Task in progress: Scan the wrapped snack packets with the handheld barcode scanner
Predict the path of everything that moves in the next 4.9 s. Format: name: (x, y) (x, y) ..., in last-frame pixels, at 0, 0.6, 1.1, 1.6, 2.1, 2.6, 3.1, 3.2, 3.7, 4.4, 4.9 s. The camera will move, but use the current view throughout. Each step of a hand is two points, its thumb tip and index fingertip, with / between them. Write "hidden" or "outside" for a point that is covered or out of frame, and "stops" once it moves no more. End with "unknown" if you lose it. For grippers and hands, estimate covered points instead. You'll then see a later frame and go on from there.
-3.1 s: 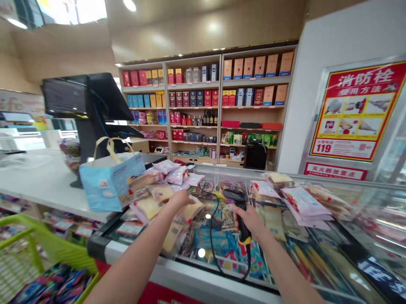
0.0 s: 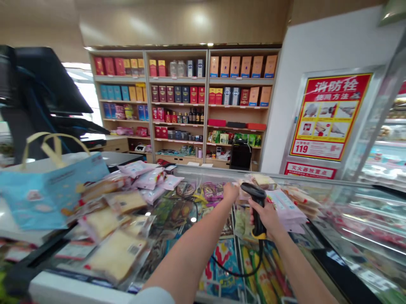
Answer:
black and yellow barcode scanner: (257, 203) (208, 213) (210, 216) (204, 219) (202, 220) (206, 219) (263, 211) (274, 206) (275, 203) (220, 213) (209, 216)
clear-wrapped bread slice: (127, 201) (127, 201) (132, 211) (179, 187) (179, 190) (183, 192) (238, 183) (249, 177) (252, 179) (254, 186) (254, 186)
left hand: (238, 188)/(234, 185) (151, 197)/(143, 195) (138, 208)/(141, 195) (179, 189)/(178, 188) (178, 192)/(178, 191) (183, 193)/(181, 190) (233, 184)/(230, 182) (244, 180)/(240, 177) (249, 183)/(239, 174) (152, 206)/(146, 204) (112, 226)/(102, 237)
right hand: (244, 200)/(250, 205) (196, 211)/(203, 222) (198, 217)/(205, 222) (193, 223)/(200, 223) (191, 225)/(199, 227) (195, 221)/(202, 227) (251, 208)/(257, 214) (261, 203)/(266, 209) (264, 200)/(269, 205) (209, 212)/(217, 220) (198, 216)/(206, 225)

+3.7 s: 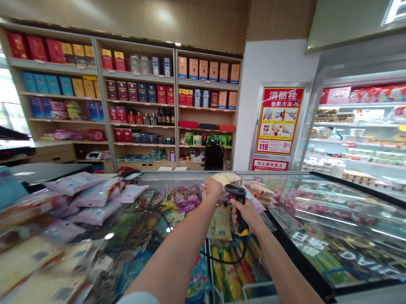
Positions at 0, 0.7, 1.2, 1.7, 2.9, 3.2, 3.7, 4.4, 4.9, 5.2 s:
black and yellow barcode scanner: (239, 201) (185, 221) (173, 227) (176, 228) (166, 233) (167, 232) (169, 229) (243, 220) (246, 218) (233, 221)
clear-wrapped bread slice: (22, 260) (22, 260) (13, 278) (18, 270) (145, 204) (144, 204) (147, 205) (225, 216) (230, 212) (223, 221)
left hand: (218, 184)/(209, 176) (100, 229)/(90, 229) (29, 272)/(8, 294) (27, 257)/(23, 258) (147, 206)/(144, 201) (148, 205)/(144, 200) (150, 206)/(146, 200) (227, 216)/(224, 212) (230, 214)/(227, 204) (204, 223)/(205, 213)
right hand: (229, 199)/(234, 203) (173, 223)/(182, 229) (160, 230)/(170, 238) (164, 231)/(172, 243) (152, 242)/(163, 239) (152, 242)/(162, 241) (155, 238)/(164, 239) (230, 220)/(236, 226) (235, 215)/(240, 221) (221, 220)/(227, 226)

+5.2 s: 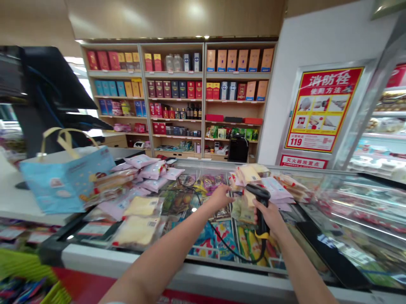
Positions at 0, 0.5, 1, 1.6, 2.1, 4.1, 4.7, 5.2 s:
black and yellow barcode scanner: (261, 202) (229, 201) (219, 187) (214, 192) (213, 192) (255, 196) (222, 193) (211, 188)
clear-wrapped bread slice: (137, 231) (133, 237) (186, 178) (201, 179) (201, 180) (243, 192) (244, 195) (244, 195)
clear-wrapped bread slice: (143, 207) (143, 207) (143, 207) (143, 207) (143, 207) (143, 207) (138, 211) (166, 187)
left hand: (232, 201)/(233, 193) (137, 243)/(144, 228) (188, 179)/(185, 176) (202, 187)/(197, 180) (204, 187)/(198, 181) (240, 195)/(240, 193) (148, 211)/(149, 202) (170, 186)/(167, 184)
right hand: (249, 199)/(254, 205) (218, 201)/(225, 209) (208, 188)/(215, 193) (205, 195)/(210, 197) (204, 196)/(209, 200) (243, 194)/(249, 199) (211, 193)/(218, 200) (201, 189)/(207, 193)

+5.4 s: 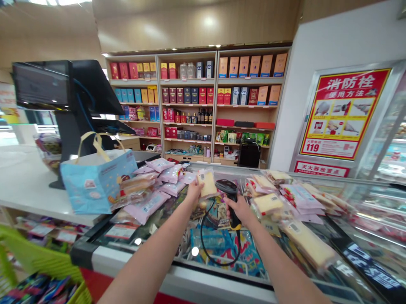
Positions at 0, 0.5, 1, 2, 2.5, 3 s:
black and yellow barcode scanner: (230, 195) (229, 199) (229, 199) (290, 201) (307, 204) (295, 204)
clear-wrapped bread slice: (207, 184) (215, 185) (215, 185) (267, 187) (273, 193) (280, 199)
left hand: (206, 184)/(204, 182) (213, 189)/(211, 188) (214, 189)/(211, 189) (268, 188)/(264, 188) unknown
right hand: (221, 198)/(226, 199) (221, 203)/(224, 204) (221, 203)/(225, 206) (277, 199)/(282, 204) (293, 201)/(297, 205) (280, 202)/(286, 207)

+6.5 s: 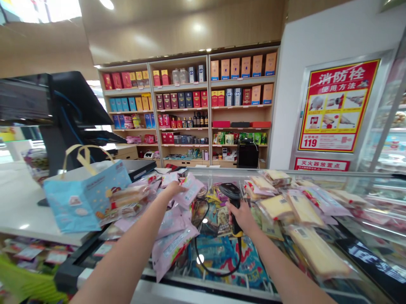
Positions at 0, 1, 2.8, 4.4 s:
black and yellow barcode scanner: (233, 199) (226, 208) (306, 206) (240, 203)
pink snack packet: (189, 189) (199, 184) (321, 193) (312, 205)
pink snack packet: (170, 221) (170, 221) (170, 221) (202, 187)
left hand: (189, 190)/(184, 186) (202, 191)/(200, 186) (280, 193)/(281, 190) (201, 184)/(199, 185)
right hand: (224, 203)/(229, 204) (218, 213)/(223, 214) (293, 204)/(298, 210) (230, 204)/(235, 207)

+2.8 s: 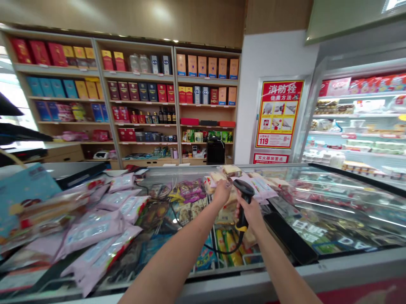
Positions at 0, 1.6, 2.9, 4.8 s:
black and yellow barcode scanner: (244, 196) (193, 201) (188, 208) (225, 194)
pink snack packet: (244, 184) (233, 195) stops
pink snack packet: (94, 229) (153, 190) (159, 191) (268, 195)
left hand: (231, 187)/(232, 185) (157, 186)/(155, 187) (170, 200)/(165, 190) (200, 186)/(197, 185)
right hand: (235, 195)/(240, 199) (183, 203)/(189, 205) (179, 213)/(184, 216) (215, 194)/(222, 196)

